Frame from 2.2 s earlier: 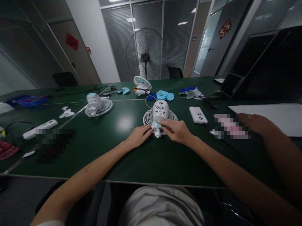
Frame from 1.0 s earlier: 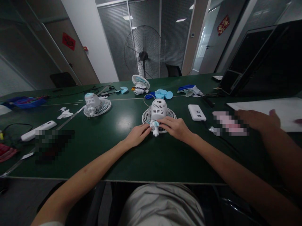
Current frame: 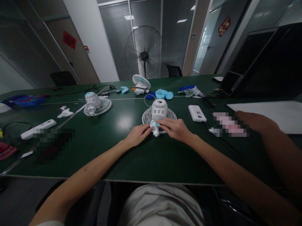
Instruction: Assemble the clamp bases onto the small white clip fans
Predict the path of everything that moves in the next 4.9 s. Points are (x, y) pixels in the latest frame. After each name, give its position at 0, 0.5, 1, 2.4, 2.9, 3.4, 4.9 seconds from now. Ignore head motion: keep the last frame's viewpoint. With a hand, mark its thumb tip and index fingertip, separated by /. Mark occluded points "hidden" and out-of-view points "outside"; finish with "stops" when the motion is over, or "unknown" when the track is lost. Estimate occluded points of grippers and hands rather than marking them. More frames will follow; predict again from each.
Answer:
left hand: (152, 129)/(152, 131) (151, 127)/(149, 126) (156, 129)/(157, 124) stops
right hand: (161, 127)/(156, 122) (161, 127)/(157, 121) (158, 127)/(160, 128) (156, 126)/(158, 129) (155, 124)/(158, 129) (156, 125)/(158, 128) (159, 127)/(155, 124)

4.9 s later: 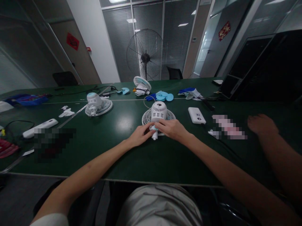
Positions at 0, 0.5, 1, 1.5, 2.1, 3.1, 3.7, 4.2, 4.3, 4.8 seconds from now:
small white fan with open motor top: (159, 116) (159, 116) (159, 117) (159, 116) (159, 116) (159, 116) (159, 116) (158, 116) (159, 116) (142, 107)
left hand: (155, 131)/(156, 124) (155, 131)/(157, 124) (155, 131)/(157, 125) (154, 131)/(156, 125) (154, 130)/(156, 124) (155, 131)/(157, 123) (154, 131)/(156, 123) (154, 131)/(156, 123) (155, 131)/(157, 124) (139, 113)/(139, 108)
right hand: (159, 128)/(156, 125) (158, 131)/(157, 127) (159, 132)/(158, 128) (156, 132)/(158, 132) (158, 131)/(155, 124) (155, 126)/(156, 127) (158, 130)/(158, 127) (155, 127)/(155, 126) (155, 125)/(156, 127) (155, 132)/(159, 135)

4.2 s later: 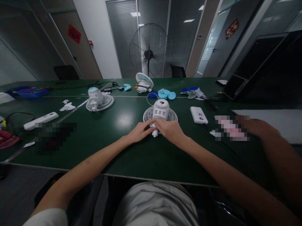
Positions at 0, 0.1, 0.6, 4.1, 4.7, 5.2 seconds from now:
small white fan with open motor top: (160, 114) (161, 114) (145, 104) (128, 94) stops
small white fan with blue motor cap: (98, 100) (98, 100) (98, 100) (148, 115) (159, 116) (158, 116)
left hand: (155, 128)/(158, 121) (156, 129)/(159, 122) (140, 110)/(140, 106) (146, 124)/(145, 121) (151, 142)/(150, 123) (145, 137)/(143, 133)
right hand: (156, 125)/(157, 124) (156, 123)/(157, 125) (156, 130)/(159, 134) unknown

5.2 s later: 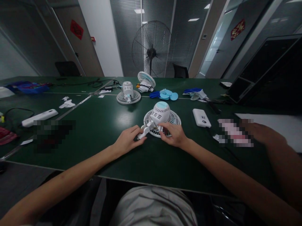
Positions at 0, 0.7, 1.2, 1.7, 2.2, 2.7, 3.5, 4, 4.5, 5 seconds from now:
left hand: (145, 139)/(143, 135) (155, 140)/(149, 134) (152, 136)/(149, 130) (152, 132)/(150, 123) (151, 132)/(151, 124) (150, 134)/(151, 123) (150, 131)/(151, 120) (151, 133)/(152, 122) (149, 130)/(153, 124) (151, 132)/(152, 128)
right hand: (161, 133)/(159, 125) (162, 133)/(160, 127) (160, 134)/(157, 128) (164, 131)/(156, 126) (161, 136)/(154, 131) (162, 132)/(157, 128) (159, 135)/(153, 132) (161, 130)/(156, 127) stops

